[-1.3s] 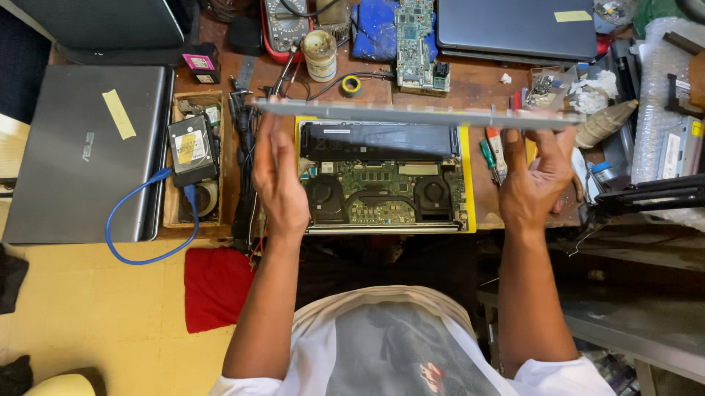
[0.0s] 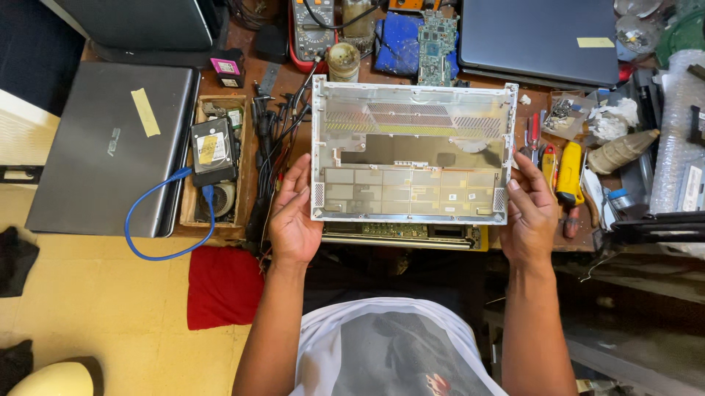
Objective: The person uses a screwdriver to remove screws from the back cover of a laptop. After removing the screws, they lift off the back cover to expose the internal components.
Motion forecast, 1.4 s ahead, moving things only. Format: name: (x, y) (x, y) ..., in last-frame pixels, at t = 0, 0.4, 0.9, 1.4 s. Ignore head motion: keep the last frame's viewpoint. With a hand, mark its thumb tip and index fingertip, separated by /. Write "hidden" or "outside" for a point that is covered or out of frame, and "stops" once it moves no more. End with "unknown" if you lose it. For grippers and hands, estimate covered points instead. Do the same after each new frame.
silver laptop back cover: (413, 151) (425, 157) (399, 158) (279, 147)
left hand: (307, 193)/(303, 158) (320, 189)/(295, 155) (246, 196)/(256, 180) (192, 242)/(174, 198)
right hand: (511, 183)/(519, 157) (572, 186)/(543, 151) (572, 160)/(550, 129) (427, 114)/(403, 92)

